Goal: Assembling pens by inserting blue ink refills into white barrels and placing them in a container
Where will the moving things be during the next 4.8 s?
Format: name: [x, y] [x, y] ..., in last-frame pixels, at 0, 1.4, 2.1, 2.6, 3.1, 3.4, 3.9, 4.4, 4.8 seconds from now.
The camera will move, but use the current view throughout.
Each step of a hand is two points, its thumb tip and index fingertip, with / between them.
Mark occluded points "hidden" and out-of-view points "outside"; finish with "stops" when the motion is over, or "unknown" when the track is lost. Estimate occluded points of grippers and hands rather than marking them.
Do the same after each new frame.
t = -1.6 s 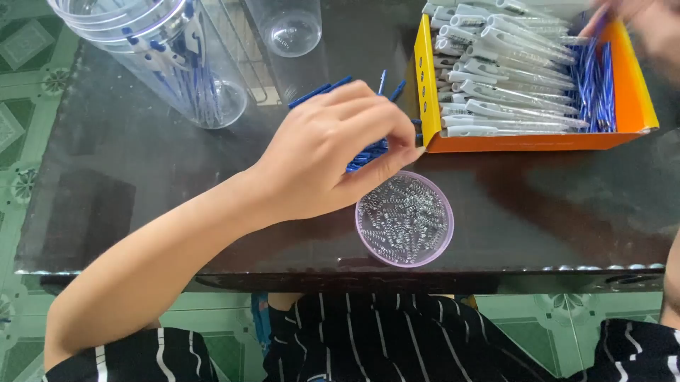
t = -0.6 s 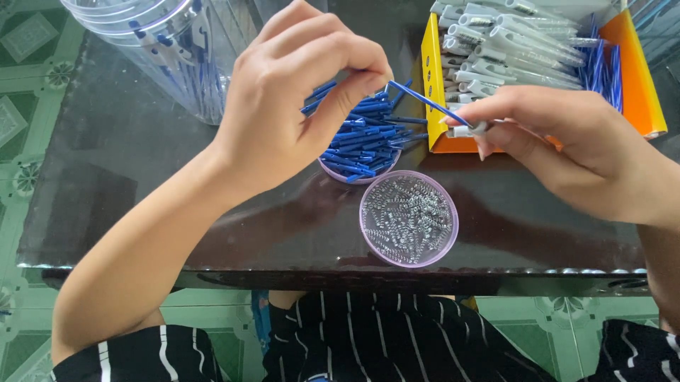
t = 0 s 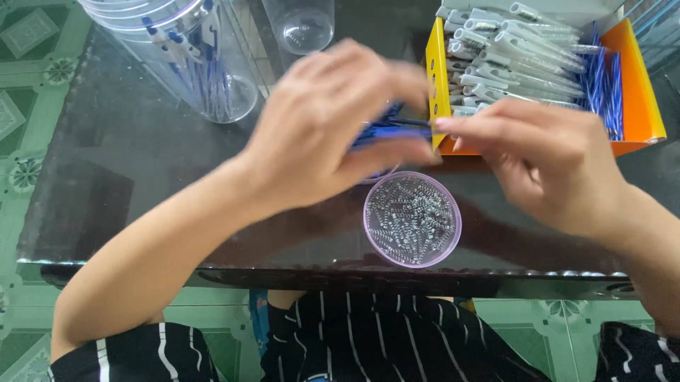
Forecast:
white pen barrel: [534, 173] [621, 131] [469, 133] [483, 111] [485, 125] [445, 162] [460, 108] hidden hidden
thin blue ink refill: [404, 133] [410, 127] [418, 126] [442, 95] hidden hidden hidden hidden hidden
blue pen plunger: hidden [375, 84] [379, 82] [390, 70] [431, 123] [425, 164] hidden hidden hidden
left hand: [429, 160]/[420, 104] [389, 98]/[387, 63] [393, 98]/[389, 62] [363, 50]/[376, 48] [411, 130]/[402, 133] [428, 181]/[410, 173] [378, 94]/[391, 87] outside [256, 54]/[266, 45]
right hand: [482, 133]/[441, 125] [495, 129]/[443, 123] [481, 128]/[448, 122] [499, 115]/[474, 95] [469, 129]/[472, 104] [444, 165]/[443, 150] [484, 138]/[529, 95] [512, 74]/[553, 39] [530, 59]/[545, 48]

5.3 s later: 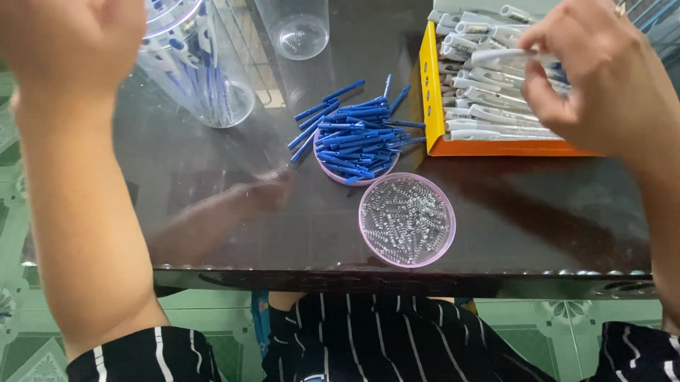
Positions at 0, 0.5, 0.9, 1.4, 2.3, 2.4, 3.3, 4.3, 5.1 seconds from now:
white pen barrel: [515, 55] [450, 193] [450, 179] [445, 174] [643, 21] [631, 31] [562, 166] [470, 140] [457, 141]
thin blue ink refill: hidden hidden hidden hidden hidden hidden [468, 171] [384, 112] [405, 140]
left hand: [305, 39]/[309, 32] [400, 212]/[396, 189] [398, 200]/[393, 199] [416, 186]/[418, 173] [423, 173]/[419, 170] [419, 173]/[415, 171] [424, 211]/[403, 167] [312, 67]/[291, 110] [335, 66]/[343, 65]
right hand: [538, 65]/[535, 52] [466, 194]/[465, 183] [461, 194]/[460, 171] [455, 191]/[445, 165] [590, 51]/[631, 64] [593, 73]/[623, 68] [469, 205]/[477, 200] [489, 132]/[439, 129] [491, 138]/[434, 136]

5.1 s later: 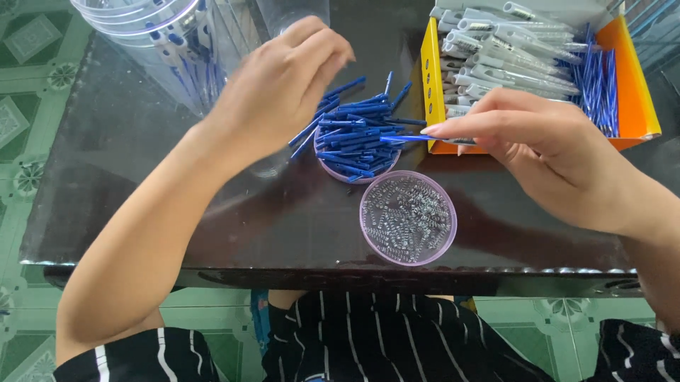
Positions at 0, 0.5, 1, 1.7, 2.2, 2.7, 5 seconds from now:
white pen barrel: [459, 139] [459, 137] [469, 91] [460, 129] [451, 166] [446, 180] hidden
thin blue ink refill: [406, 138] [406, 135] [428, 83] [430, 94] hidden hidden hidden
blue pen plunger: [345, 86] [341, 95] [354, 64] [395, 89] [412, 174] [408, 187] hidden
left hand: [336, 63]/[343, 62] [328, 101]/[319, 94] [336, 67]/[325, 63] [367, 84]/[355, 82] [410, 185]/[396, 183] [413, 195]/[392, 210] [288, 48]/[313, 75]
right hand: [493, 136]/[435, 133] [486, 135]/[434, 129] [516, 99]/[461, 82] [504, 101]/[448, 91] [439, 197]/[443, 175] [443, 211]/[452, 195] [476, 108]/[482, 86]

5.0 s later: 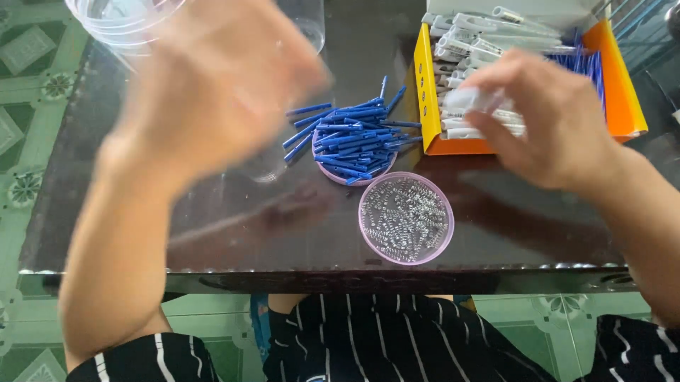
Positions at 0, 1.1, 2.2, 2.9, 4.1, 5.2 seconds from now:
white pen barrel: [475, 100] [431, 167] [423, 156] [417, 179] [593, 127] [460, 133]
thin blue ink refill: hidden hidden hidden hidden [478, 155] [402, 116]
left hand: [285, 56]/[310, 81] [380, 195]/[378, 195] [378, 170]/[367, 168] [395, 183]/[388, 173] [411, 200]/[390, 160] [363, 93]/[333, 99]
right hand: [467, 110]/[472, 89] [432, 181]/[425, 154] [430, 172]/[416, 143] [424, 193]/[403, 164] [473, 163]/[529, 154] [458, 151]/[426, 121]

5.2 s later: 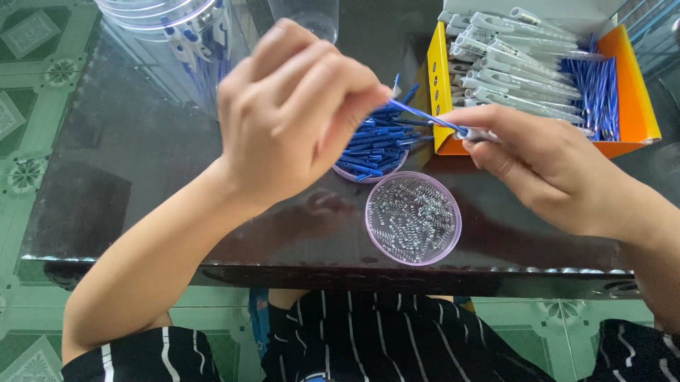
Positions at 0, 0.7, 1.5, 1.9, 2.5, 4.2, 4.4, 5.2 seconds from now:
white pen barrel: [480, 135] [468, 141] [469, 134] [464, 133] [466, 136] hidden hidden hidden
thin blue ink refill: [425, 116] [416, 138] [425, 122] [424, 124] hidden hidden hidden hidden
blue pen plunger: hidden [319, 108] [376, 121] [378, 122] [417, 138] hidden hidden hidden
white pen barrel: hidden hidden hidden hidden hidden [495, 72] [506, 66] [447, 163]
left hand: [392, 90]/[359, 95] [286, 115]/[287, 122] [355, 130]/[345, 122] [357, 132]/[349, 118] [389, 147]/[387, 136] unknown
right hand: [478, 153]/[445, 121] [477, 155]/[439, 133] [491, 130]/[450, 116] [480, 136]/[445, 117] [469, 140]/[449, 111] [484, 80]/[490, 64] [500, 66]/[504, 60] [464, 167]/[449, 150]

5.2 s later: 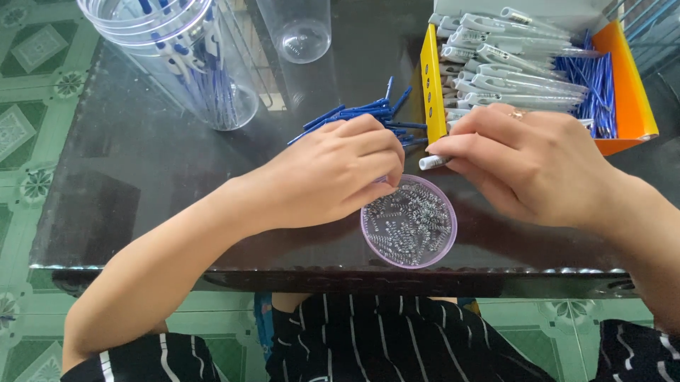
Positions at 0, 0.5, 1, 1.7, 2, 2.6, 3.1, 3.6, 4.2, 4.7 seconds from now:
white pen barrel: [438, 161] [426, 197] [427, 206] [420, 187] [419, 184] [414, 183] [443, 164] [614, 55] [575, 90] [511, 149]
thin blue ink refill: hidden hidden hidden hidden hidden hidden hidden hidden [611, 44] [433, 151]
left hand: [394, 188]/[390, 185] [395, 206]/[389, 205] [390, 215]/[386, 211] [377, 197]/[369, 195] [381, 200]/[372, 199] [382, 198]/[373, 196] [418, 208]/[400, 169] [399, 179]/[388, 164] [393, 173]/[386, 157] [384, 148]/[393, 144]
right hand: [454, 165]/[439, 149] [420, 211]/[408, 191] [424, 209]/[411, 199] [422, 198]/[410, 185] [422, 195]/[409, 180] [416, 193]/[405, 174] [443, 177]/[425, 163] [582, 109]/[612, 84] [613, 83]/[625, 77] [472, 175]/[500, 170]

